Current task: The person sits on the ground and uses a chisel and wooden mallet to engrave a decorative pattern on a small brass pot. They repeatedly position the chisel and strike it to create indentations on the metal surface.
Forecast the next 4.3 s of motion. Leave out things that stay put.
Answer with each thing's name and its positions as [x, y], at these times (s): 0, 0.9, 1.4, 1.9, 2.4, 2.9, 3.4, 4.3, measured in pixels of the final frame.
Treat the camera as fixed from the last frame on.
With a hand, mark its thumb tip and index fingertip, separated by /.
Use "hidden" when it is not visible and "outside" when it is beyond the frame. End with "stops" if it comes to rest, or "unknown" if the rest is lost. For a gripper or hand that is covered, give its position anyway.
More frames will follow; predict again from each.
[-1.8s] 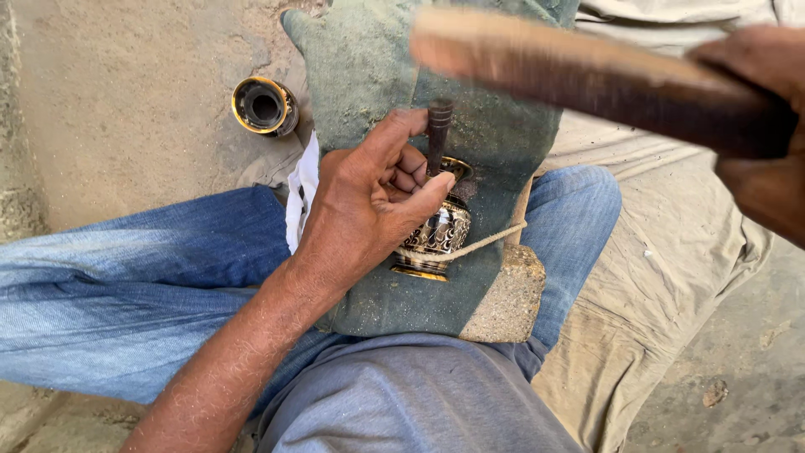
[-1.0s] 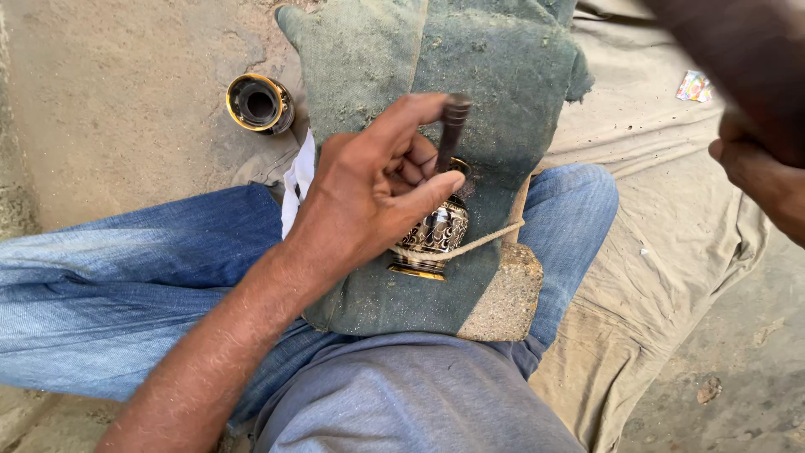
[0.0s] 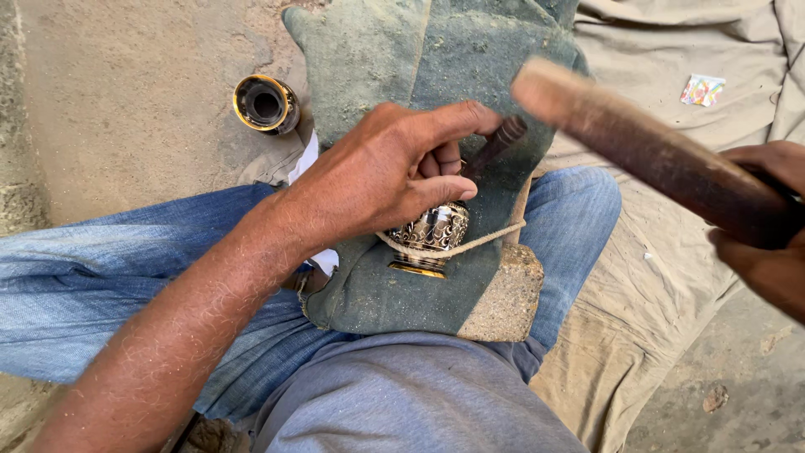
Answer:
dark metal chisel: [484, 155] [419, 149] [427, 148] [433, 160] [430, 164] [436, 167] [426, 160] [430, 158]
wooden mallet stick: [660, 157] [722, 35] [788, 26] [779, 192] [604, 89] [766, 88] [639, 77] [670, 100]
left hand: [470, 198]/[498, 126] [444, 184]/[418, 163] [450, 181]/[428, 149] [457, 189]/[421, 167] [454, 189]/[424, 155] [456, 190]/[431, 143] [449, 185]/[426, 142] [448, 183]/[428, 133]
right hand: [715, 220]/[719, 208] [741, 122]/[757, 90] [738, 99]/[755, 43] [728, 148]/[760, 137] [690, 165]/[708, 142] [701, 167]/[709, 126] [712, 144]/[726, 55] [675, 163]/[703, 90]

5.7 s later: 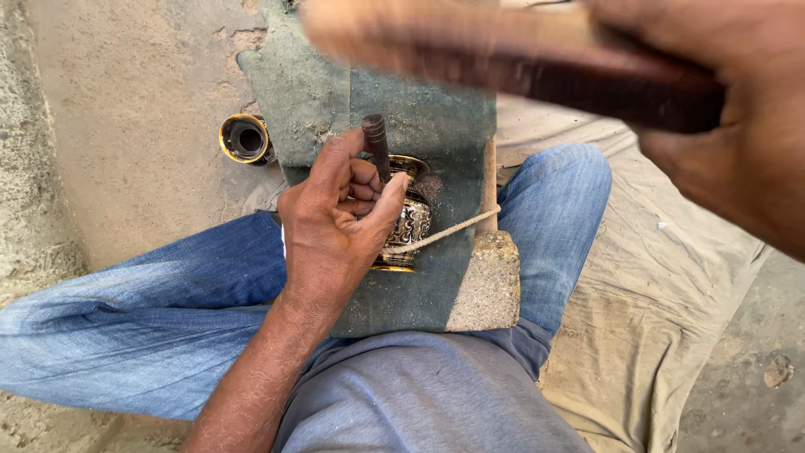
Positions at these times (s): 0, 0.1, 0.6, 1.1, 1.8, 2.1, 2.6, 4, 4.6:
dark metal chisel: [380, 157] [379, 158] [378, 163] [397, 161] [389, 162] [395, 166] [336, 145] [452, 163] [454, 165]
wooden mallet stick: [522, 60] [700, 49] [593, 49] [675, 70] [564, 60] [786, 34] [609, 216] [640, 205] [623, 213]
left hand: [399, 180]/[372, 134] [401, 180]/[375, 135] [402, 181]/[375, 139] [411, 189]/[391, 132] [412, 185]/[387, 159] [415, 186]/[393, 155] [364, 166]/[346, 140] [441, 196]/[471, 139] [443, 203]/[478, 145]
right hand: [621, 114]/[630, 59] [636, 129]/[637, 94] [672, 116]/[689, 97] [657, 142]/[672, 107] [640, 132]/[640, 66] [640, 129]/[643, 32] [569, 253]/[585, 230] [619, 279]/[643, 244] [615, 286]/[642, 267]

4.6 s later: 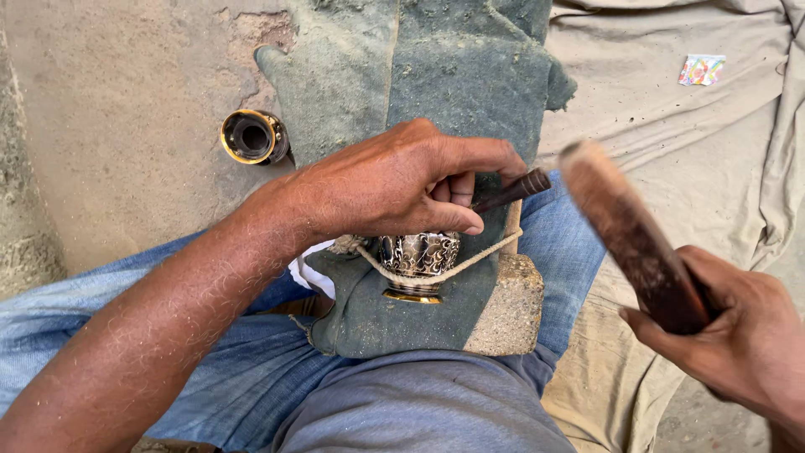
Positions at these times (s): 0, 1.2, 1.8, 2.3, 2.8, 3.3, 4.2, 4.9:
dark metal chisel: [496, 200] [499, 210] [406, 206] [373, 205] [386, 198] outside outside [466, 178]
wooden mallet stick: [639, 245] [742, 284] [570, 288] [573, 281] [572, 280] [771, 369] [693, 394] [777, 280]
left hand: [480, 238]/[522, 181] [474, 242]/[527, 191] [415, 242]/[420, 178] [392, 245]/[385, 204] [404, 241]/[397, 203] outside outside [459, 224]/[473, 159]
right hand: [626, 317]/[654, 300] [620, 318]/[649, 300] [542, 294]/[548, 279] [543, 276]/[546, 264] [542, 278]/[547, 265] outside/[786, 339] [761, 397]/[734, 372] [709, 298]/[745, 247]

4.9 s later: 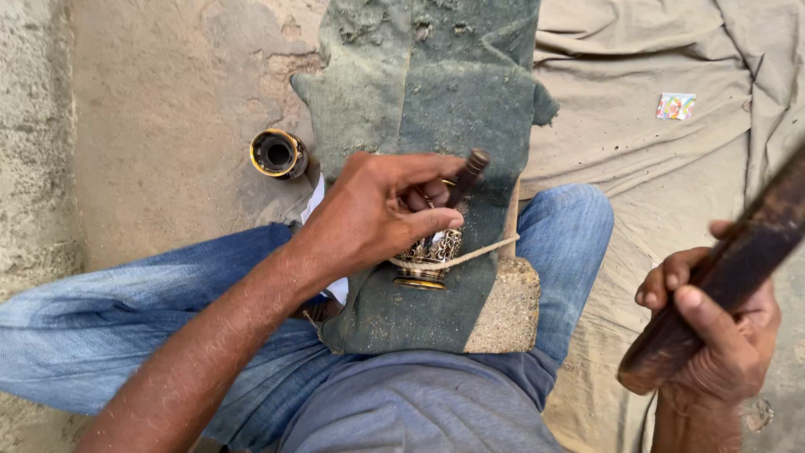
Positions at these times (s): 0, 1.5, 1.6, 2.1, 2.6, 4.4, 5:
dark metal chisel: [460, 187] [447, 198] [440, 193] [447, 202] [446, 200] [463, 316] [465, 289]
wooden mallet stick: [727, 274] [532, 104] [606, 77] [684, 101] [709, 126] [535, 258] [535, 258]
left hand: [455, 226]/[466, 172] [448, 230]/[442, 174] [446, 227]/[436, 177] [448, 232]/[452, 175] [448, 236]/[448, 188] [440, 308]/[460, 293] [469, 312]/[459, 284]
right hand: [673, 292]/[700, 249] [588, 167]/[581, 130] [589, 161]/[578, 132] [628, 186]/[640, 141] [637, 204]/[629, 168] outside [733, 314]/[700, 275]

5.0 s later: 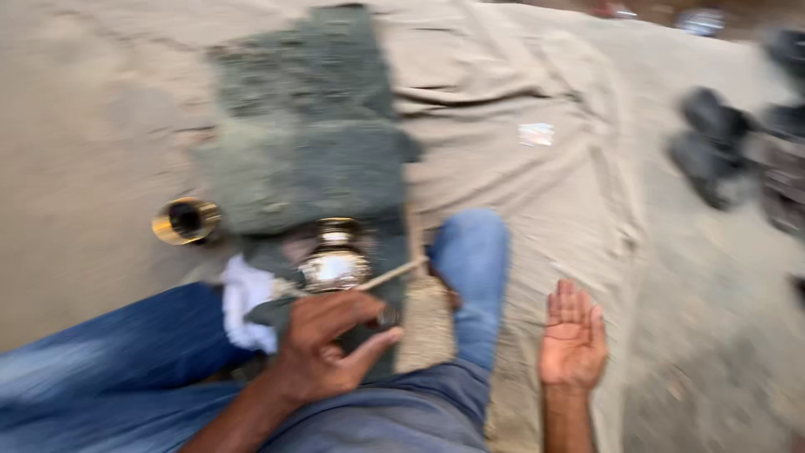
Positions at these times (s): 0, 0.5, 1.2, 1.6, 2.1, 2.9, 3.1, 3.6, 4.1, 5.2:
dark metal chisel: [381, 320] [301, 235] [345, 234] [357, 229] [366, 225] [379, 235] [369, 216] [303, 182] [299, 190] [314, 194]
wooden mallet stick: [443, 284] [456, 269] [475, 246] [549, 239] [521, 207] [488, 219] [536, 203] [514, 290] [513, 306] [547, 312]
left hand: [389, 341]/[375, 316] [318, 256]/[316, 238] [349, 263]/[348, 235] [361, 255]/[361, 223] [367, 253]/[364, 218] [374, 259]/[385, 217] [368, 247]/[370, 201] [311, 189]/[312, 163] [310, 200]/[309, 171] [326, 203]/[330, 177]
right hand: [611, 296]/[585, 269] [392, 206]/[387, 205] [464, 258]/[456, 233] [499, 296]/[517, 258] [501, 289]/[509, 257] [519, 272]/[513, 240] [515, 273]/[525, 238] [518, 314]/[497, 237] [513, 324]/[489, 253] [551, 326]/[534, 245]

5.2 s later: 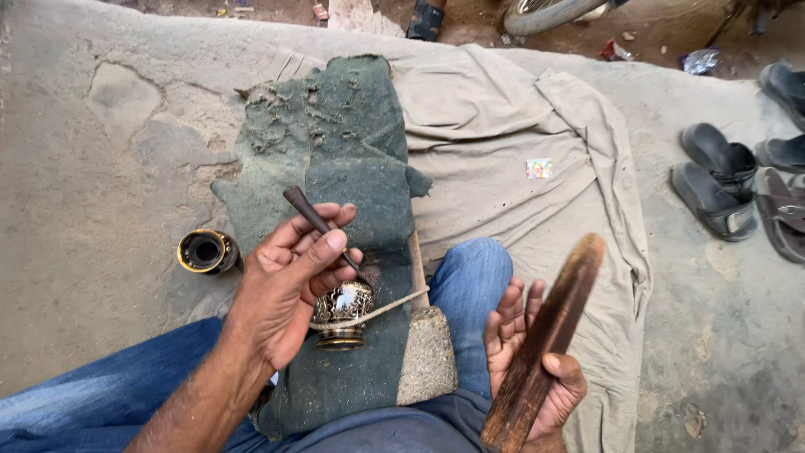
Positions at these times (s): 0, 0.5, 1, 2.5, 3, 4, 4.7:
dark metal chisel: [323, 229] [407, 290] [463, 297] [392, 271] [395, 274] [397, 280] [399, 284]
wooden mallet stick: [545, 345] [799, 380] [665, 375] [543, 251] [516, 277] [532, 307] [561, 289]
left hand: [334, 238]/[339, 213] [429, 309]/[444, 262] [488, 312]/[490, 286] [385, 298]/[401, 251] [387, 300]/[408, 255] [382, 312]/[418, 261] [383, 312]/[419, 266]
right hand: [551, 359]/[534, 278] [763, 413]/[731, 351] [695, 390]/[663, 306] [513, 303]/[526, 283] [523, 336]/[538, 317] [521, 357]/[538, 346] [521, 334]/[531, 324]

